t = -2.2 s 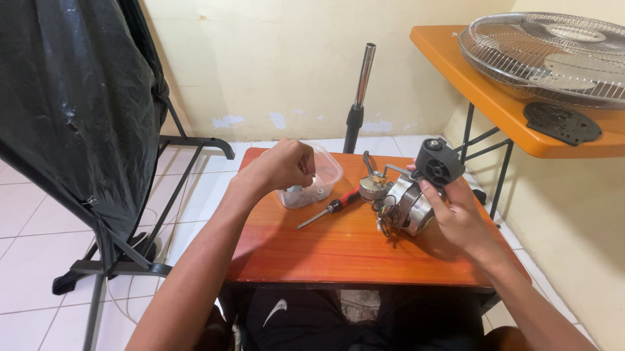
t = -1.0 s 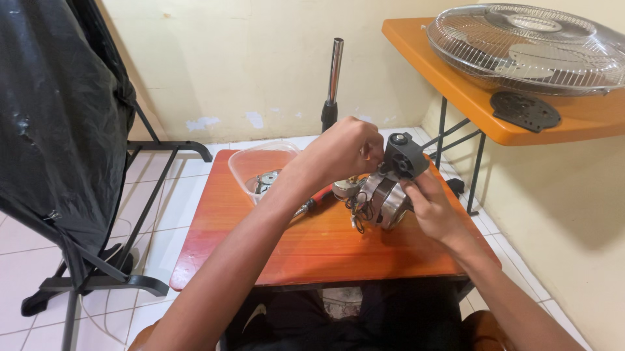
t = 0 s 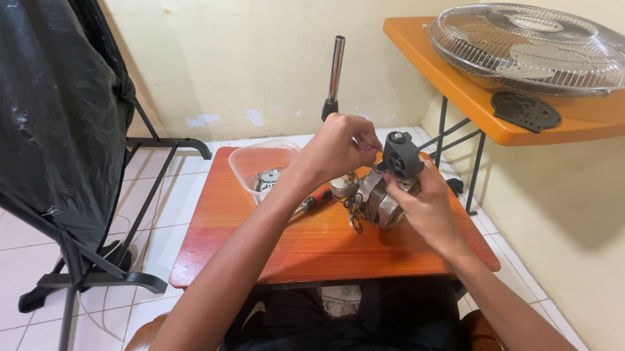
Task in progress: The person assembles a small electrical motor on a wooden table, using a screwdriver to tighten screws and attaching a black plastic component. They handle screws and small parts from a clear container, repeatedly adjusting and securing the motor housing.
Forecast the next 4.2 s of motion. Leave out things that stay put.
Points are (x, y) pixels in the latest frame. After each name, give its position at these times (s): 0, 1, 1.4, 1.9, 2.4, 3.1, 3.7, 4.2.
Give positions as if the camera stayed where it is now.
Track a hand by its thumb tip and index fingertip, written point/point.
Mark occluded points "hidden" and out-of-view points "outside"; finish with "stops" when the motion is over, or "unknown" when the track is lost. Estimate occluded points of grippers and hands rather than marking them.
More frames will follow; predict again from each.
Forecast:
metal fan motor with black plastic bracket: (381, 193) (381, 190) (380, 192) (381, 194) (382, 203) (384, 206) (384, 206) (381, 197)
right hand: (387, 179)/(392, 165) (387, 175)/(397, 167) (386, 177)/(397, 167) (386, 185)/(389, 168) (389, 192)/(393, 172) (392, 191)/(394, 171) (394, 191)/(389, 174) (391, 181)/(388, 163)

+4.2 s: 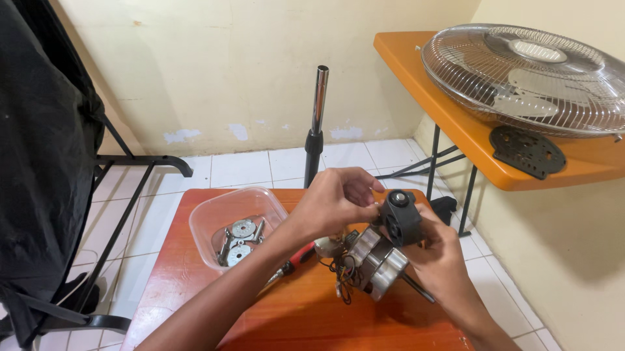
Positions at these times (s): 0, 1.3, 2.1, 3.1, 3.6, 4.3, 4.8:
metal fan motor with black plastic bracket: (377, 253) (384, 245) (384, 232) (384, 241) (377, 242) (380, 247) (384, 255)
left hand: (374, 210)/(378, 192) (371, 189)/(372, 181) (375, 172)/(378, 167) (375, 202)/(380, 181) (372, 219)/(364, 196) (375, 230)/(377, 203) (375, 236)/(385, 217)
right hand: (388, 235)/(385, 214) (398, 235)/(408, 221) (400, 214)/(405, 201) (380, 253)/(390, 205) (391, 255)/(383, 203) (380, 256)/(382, 216) (398, 248)/(380, 222)

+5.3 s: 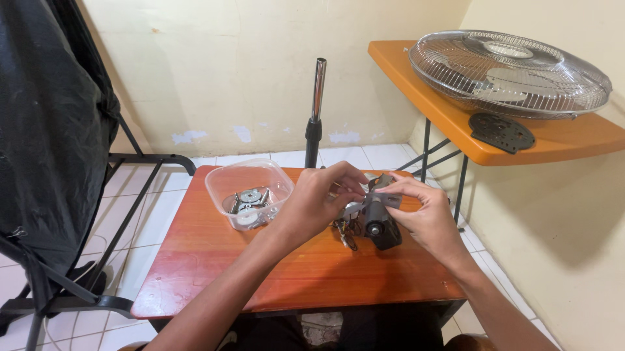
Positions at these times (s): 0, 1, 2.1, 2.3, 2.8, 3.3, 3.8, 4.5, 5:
metal fan motor with black plastic bracket: (371, 214) (363, 208) (374, 198) stops
left hand: (359, 197)/(362, 181) (361, 174)/(363, 172) (362, 169)/(365, 168) (363, 170)/(364, 171) (360, 167)/(362, 168) (360, 161)/(366, 166) (360, 160)/(368, 162) (315, 216)/(324, 205) (325, 200)/(319, 186)
right hand: (383, 205)/(378, 191) (386, 214)/(384, 179) (400, 187)/(395, 176) (400, 185)/(392, 176) (392, 194)/(390, 177) (392, 190)/(388, 179) (394, 188)/(389, 178) (394, 194)/(388, 181) (393, 194)/(389, 181)

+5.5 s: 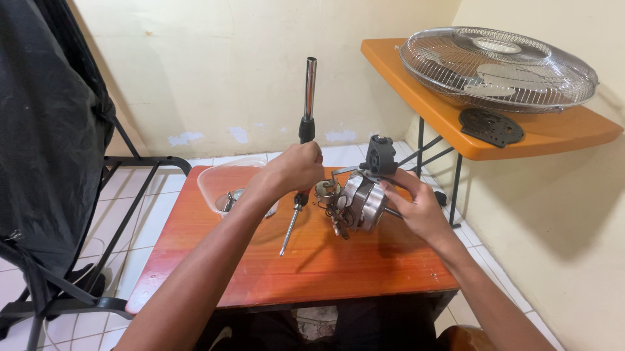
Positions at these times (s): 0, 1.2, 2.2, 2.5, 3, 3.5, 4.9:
red and black screwdriver: (298, 207) (294, 208) (315, 199) (341, 201) (332, 156) (356, 100) (370, 105)
left hand: (309, 171)/(315, 166) (345, 161)/(335, 156) (334, 161)/(331, 138) (349, 209)/(338, 177) (325, 166)/(325, 163) (361, 105)/(356, 99) (369, 116)/(359, 91)

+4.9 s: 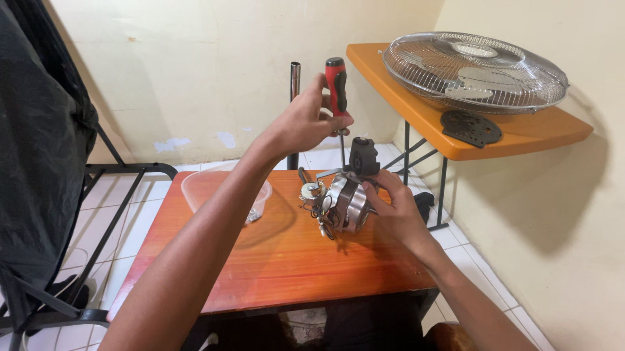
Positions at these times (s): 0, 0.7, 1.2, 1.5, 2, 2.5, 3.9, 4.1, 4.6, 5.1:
red and black screwdriver: (339, 107) (342, 109) (349, 112) (351, 116) (348, 116) (352, 110) (347, 117) (344, 114) (344, 109) (339, 108)
left hand: (349, 117)/(339, 92) (353, 96)/(340, 59) (363, 83)/(359, 62) (375, 91)/(367, 64) (363, 85)/(365, 59) (372, 87)/(366, 65) (370, 87)/(370, 67) (355, 80)/(366, 60) (348, 80)/(358, 61) (343, 88)/(350, 56)
right hand: (364, 186)/(360, 179) (364, 186)/(359, 177) (364, 186)/(359, 180) (363, 187)/(358, 178) (363, 187)/(356, 176) (361, 187)/(356, 177) (363, 187)/(355, 180) (348, 199)/(352, 179) (356, 188)/(356, 178) (358, 181)/(360, 179)

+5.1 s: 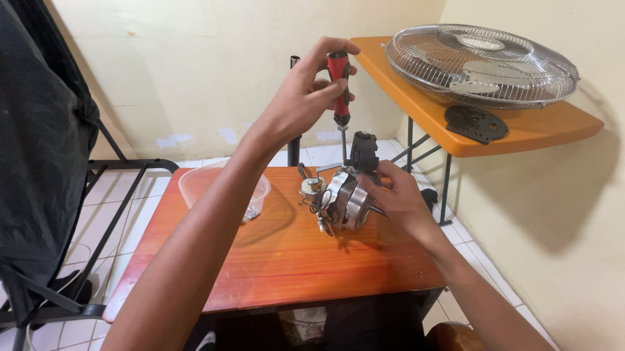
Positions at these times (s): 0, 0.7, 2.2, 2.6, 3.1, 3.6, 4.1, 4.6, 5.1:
red and black screwdriver: (341, 104) (347, 103) (347, 104) (344, 106) (346, 104) (345, 100) (331, 105) (323, 89) (326, 75)
left hand: (345, 84)/(353, 50) (359, 88)/(365, 50) (361, 90)/(362, 52) (362, 90)/(365, 52) (354, 92)/(356, 45) (359, 100)/(353, 46) (348, 110)/(339, 61) (339, 97)/(333, 50) (333, 91)/(346, 32)
right hand: (361, 180)/(362, 178) (356, 176)/(360, 161) (354, 170)/(363, 166) (359, 176)/(363, 169) (362, 176)/(363, 168) (332, 203)/(354, 169) (351, 211)/(343, 160) (335, 202)/(343, 165) (335, 190)/(347, 160)

